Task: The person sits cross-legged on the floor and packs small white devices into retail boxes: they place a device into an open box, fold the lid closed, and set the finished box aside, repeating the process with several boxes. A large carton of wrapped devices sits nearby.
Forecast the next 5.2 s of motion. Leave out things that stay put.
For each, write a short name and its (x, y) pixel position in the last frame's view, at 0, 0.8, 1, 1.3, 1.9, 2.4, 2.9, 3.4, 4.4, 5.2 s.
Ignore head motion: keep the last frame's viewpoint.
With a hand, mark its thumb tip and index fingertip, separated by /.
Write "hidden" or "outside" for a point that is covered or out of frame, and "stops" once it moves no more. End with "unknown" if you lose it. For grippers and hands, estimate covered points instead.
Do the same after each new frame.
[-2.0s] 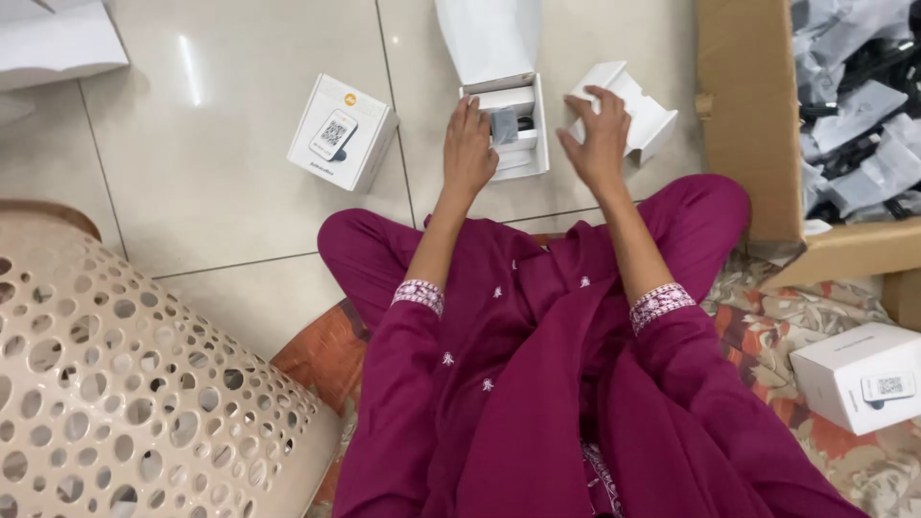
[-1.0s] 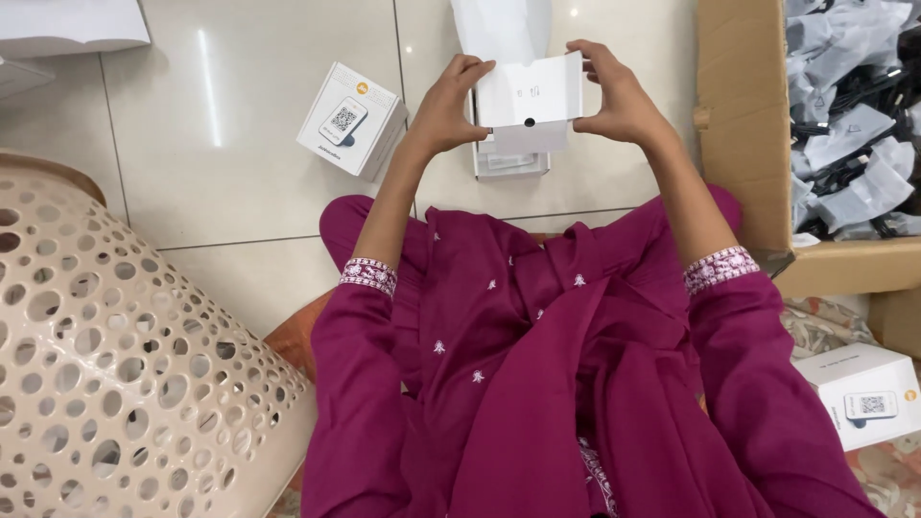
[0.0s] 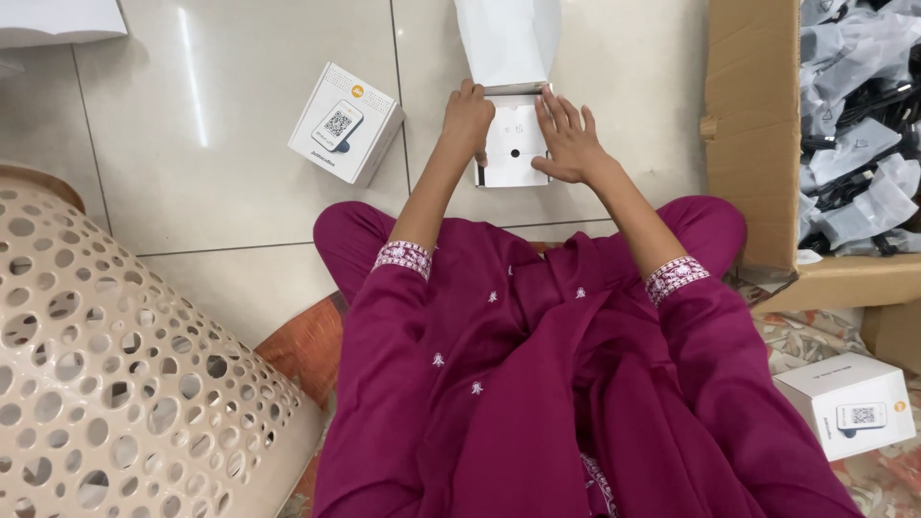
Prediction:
left hand: (476, 165)/(476, 125) (491, 166)/(477, 112) (492, 164)/(476, 112) (491, 167)/(480, 114) (497, 160)/(483, 111) (481, 84)/(444, 57) (487, 133)/(479, 111) (479, 142)/(472, 112) (474, 128)/(475, 104) (485, 174)/(473, 138)
right hand: (541, 166)/(542, 97) (522, 140)/(523, 125) (525, 132)/(520, 124) (530, 138)/(517, 118) (531, 118)/(560, 84) (565, 76)/(570, 70) (559, 129)/(558, 135) (552, 134)/(561, 143) (553, 132)/(558, 136) (534, 183)/(552, 138)

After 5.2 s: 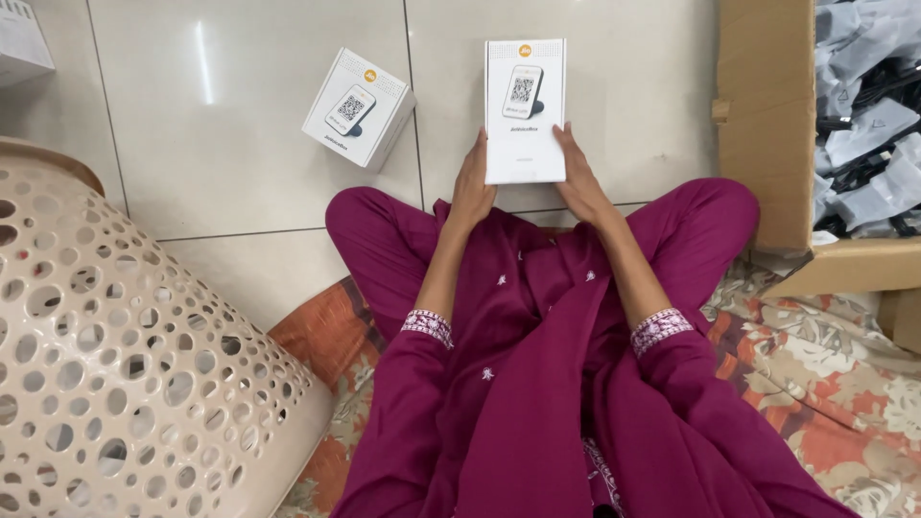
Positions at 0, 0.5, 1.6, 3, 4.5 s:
white retail box with QR device picture: (525, 115) (541, 113) (828, 375) (858, 405) (858, 405)
white retail box with QR device picture: (358, 109) (358, 109) (358, 109) (529, 170) (547, 179)
left hand: (492, 163)/(480, 127) (508, 97)/(501, 100) (848, 396)/(887, 367) (486, 166)/(480, 156) (511, 204)/(506, 185)
right hand: (541, 171)/(559, 125) (586, 98)/(571, 73) (900, 435)/outside (542, 235)/(523, 194) (586, 160)/(600, 105)

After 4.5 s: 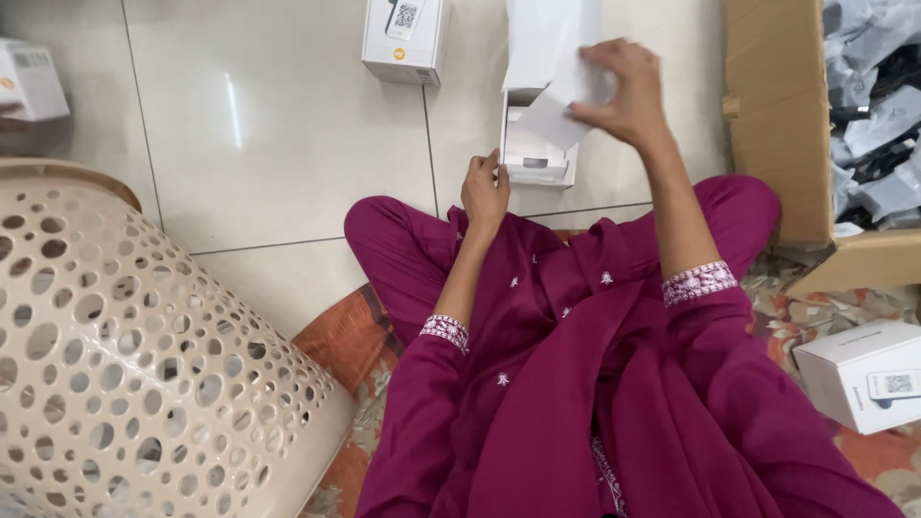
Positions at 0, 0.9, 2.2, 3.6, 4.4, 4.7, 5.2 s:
white retail box with QR device picture: (538, 144) (563, 133) stops
white folded cardboard insert: (567, 101) (699, 133) stops
black cable in plastic wrap: hidden outside (592, 126) (564, 159) (557, 124) (554, 121) (550, 120)
left hand: (502, 168)/(497, 150) (887, 95)/(894, 93) (564, 115)/(557, 91) (535, 157)/(538, 148) (534, 134)/(536, 134) stops
right hand: (570, 112)/(581, 56) outside (595, 145)/(584, 92) (566, 180)/(574, 143) (561, 142)/(558, 109) stops

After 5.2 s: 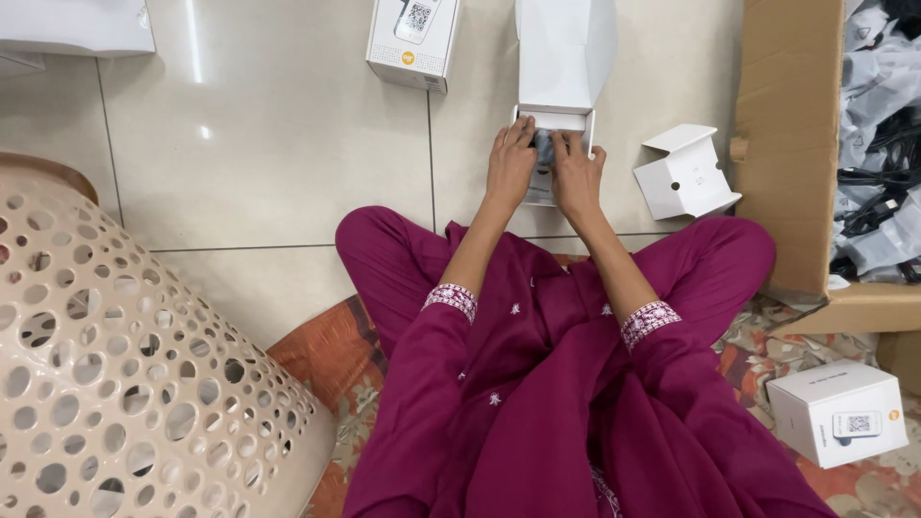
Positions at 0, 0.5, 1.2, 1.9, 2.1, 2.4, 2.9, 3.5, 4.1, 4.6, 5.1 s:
white retail box with QR device picture: (553, 147) (553, 147) (553, 147) (553, 147) (553, 147) (553, 147) (553, 147) (553, 147) (564, 171) (573, 178) (577, 166)
white folded cardboard insert: (685, 174) (685, 174) (673, 160) (583, 183) (597, 186) (598, 186) (574, 185) (563, 187) (554, 174) (564, 175) (575, 170)
black cable in plastic wrap: (543, 148) (546, 142) (532, 166) hidden hidden hidden hidden hidden hidden hidden hidden
left hand: (526, 158)/(530, 155) (528, 156)/(526, 149) (588, 183)/(616, 120) (562, 212)/(550, 124) (548, 229)/(544, 130) (551, 215)/(548, 144) (533, 213)/(534, 148) (523, 202)/(524, 172) (533, 208)/(520, 167) (532, 209)/(525, 168) (559, 80)/(533, 80)
right hand: (554, 167)/(554, 132) (550, 156)/(553, 146) (671, 208)/(698, 139) (617, 225)/(614, 139) (645, 209)/(635, 122) (644, 213)/(636, 124) (614, 215)/(613, 140) (589, 220)/(596, 150) (568, 177)/(564, 157) (568, 194)/(571, 157) (647, 84)/(658, 92)

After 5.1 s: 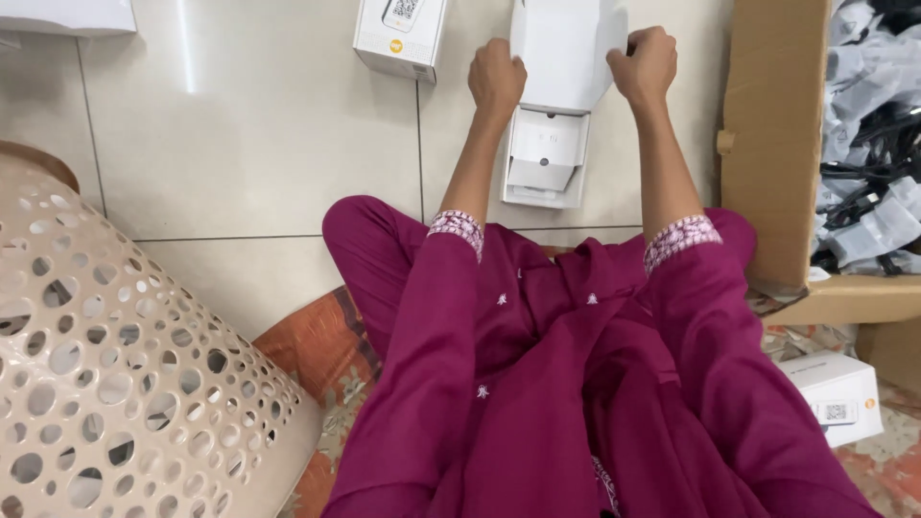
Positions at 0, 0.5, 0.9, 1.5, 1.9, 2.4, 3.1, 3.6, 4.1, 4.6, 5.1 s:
white retail box with QR device picture: (547, 147) (568, 162) (560, 167) (555, 164) (555, 166) (570, 175) (563, 164) (563, 161) (575, 174) outside outside
left hand: (527, 56)/(502, 57) (498, 180)/(504, 142) (518, 168)/(502, 144) (516, 180)/(484, 137) (511, 201)/(488, 161) (524, 121)/(509, 106) (518, 106)/(509, 126) (520, 109)/(508, 119) (539, 145)/(509, 124) (851, 331)/(878, 292) (825, 359)/(871, 338)
right hand: (613, 64)/(623, 72) (595, 156)/(599, 164) (591, 160)/(593, 170) (577, 172)/(591, 164) (571, 214)/(571, 155) (605, 124)/(587, 102) (600, 107)/(589, 103) (599, 103)/(590, 97) (611, 152)/(613, 128) (887, 394)/(909, 377) (888, 375)/outside

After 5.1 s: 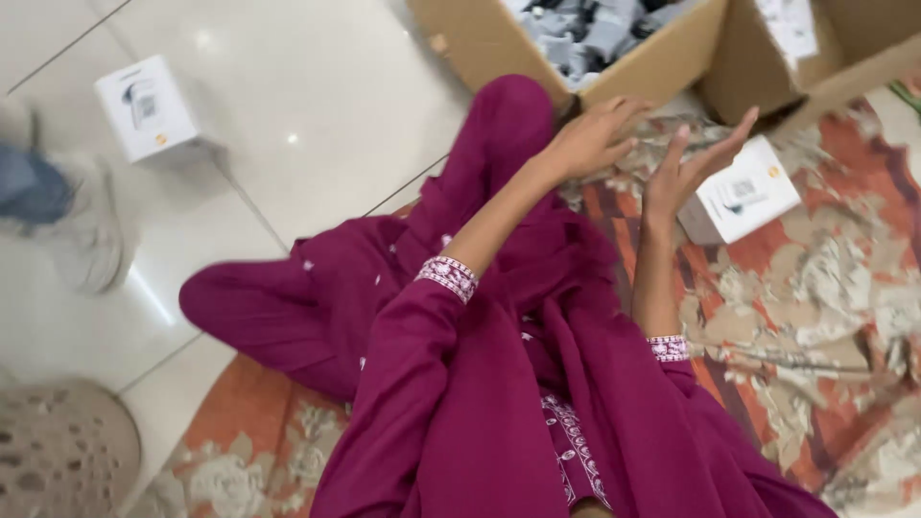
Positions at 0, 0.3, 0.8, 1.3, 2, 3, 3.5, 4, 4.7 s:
white retail box with QR device picture: (150, 111) (150, 111) (150, 111) (205, 150) (327, 183) (303, 192) (294, 204) (290, 203) (306, 202)
left hand: (634, 148)/(650, 106) (397, 115)/(383, 83) (259, 211)/(219, 196) (280, 202)/(216, 186) (316, 186)/(292, 181) (310, 195)/(333, 208) (334, 250)/(326, 242) (363, 236)/(340, 222) (322, 237)/(296, 219)
right hand: (684, 125)/(752, 117) (370, 99)/(404, 45) (277, 213)/(259, 161) (275, 192)/(262, 157) (349, 163)/(379, 148) (359, 221)/(307, 191) (329, 193)/(334, 186) (313, 192)/(317, 185) (333, 209)/(308, 174)

